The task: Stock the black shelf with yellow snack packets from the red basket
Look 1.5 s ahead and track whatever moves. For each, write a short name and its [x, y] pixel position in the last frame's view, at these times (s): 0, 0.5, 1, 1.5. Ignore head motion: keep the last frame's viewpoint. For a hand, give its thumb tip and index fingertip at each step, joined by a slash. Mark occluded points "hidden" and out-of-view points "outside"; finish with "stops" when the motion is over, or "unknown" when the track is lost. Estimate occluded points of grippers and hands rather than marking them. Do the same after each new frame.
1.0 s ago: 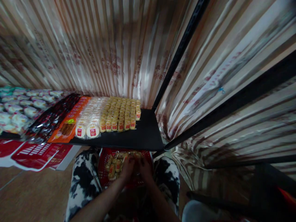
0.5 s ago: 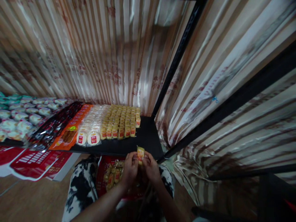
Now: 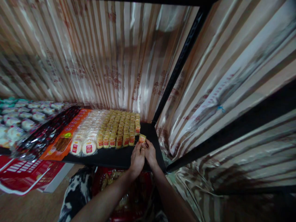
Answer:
yellow snack packet with red label: [142, 139] [139, 132] stops
left hand: [142, 149]/[142, 144] [143, 142]/[141, 137] [142, 142]/[140, 137] [141, 143]/[138, 137]
right hand: [143, 144]/[143, 139] [140, 136]/[141, 132] [141, 135]/[140, 131] [139, 136]/[140, 132]

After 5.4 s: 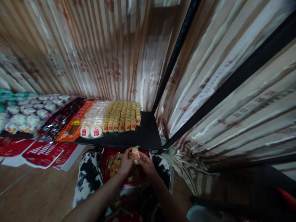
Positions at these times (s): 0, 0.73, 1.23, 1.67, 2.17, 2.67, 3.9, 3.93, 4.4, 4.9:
yellow snack packet with red label: [136, 155] [143, 127] [140, 123] stops
left hand: [134, 154]/[134, 150] [143, 136]/[144, 131] unknown
right hand: [137, 157]/[135, 152] [144, 129]/[144, 126] [141, 124]/[141, 121] [141, 125]/[140, 121] [141, 125]/[140, 122] [141, 124]/[140, 121] [130, 156]/[126, 155] [130, 157]/[126, 157] [130, 166]/[128, 167] [132, 161]/[129, 160]

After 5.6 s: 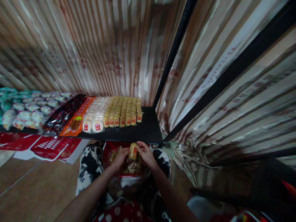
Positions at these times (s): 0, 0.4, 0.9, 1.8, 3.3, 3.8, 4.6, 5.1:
yellow snack packet with red label: [133, 151] [133, 147] [138, 141] [142, 120] stops
left hand: [130, 151]/[133, 151] [130, 145]/[134, 147] [135, 140]/[137, 138] [140, 131]/[142, 124] [137, 132]/[142, 124] stops
right hand: [136, 146]/[136, 143] [137, 144]/[139, 145] [142, 144]/[143, 136] [143, 123]/[143, 121] [145, 114]/[142, 112] unknown

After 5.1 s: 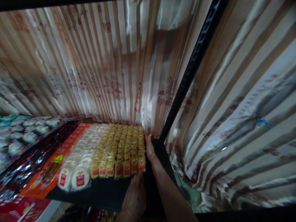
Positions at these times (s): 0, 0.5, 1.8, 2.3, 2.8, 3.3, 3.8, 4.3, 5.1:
yellow snack packet with red label: hidden hidden hidden hidden hidden outside outside [150, 218] [157, 141]
left hand: [140, 191]/[142, 173] [141, 192]/[143, 175] [133, 220]/[133, 217] unknown
right hand: [149, 134]/[141, 131] [160, 154]/[151, 146] unknown

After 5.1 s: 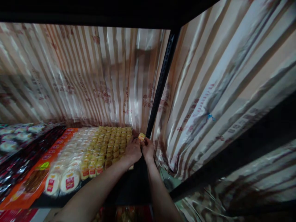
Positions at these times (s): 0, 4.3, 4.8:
yellow snack packet with red label: [142, 138] [132, 138] [132, 138]
left hand: [141, 148]/[144, 141] outside outside

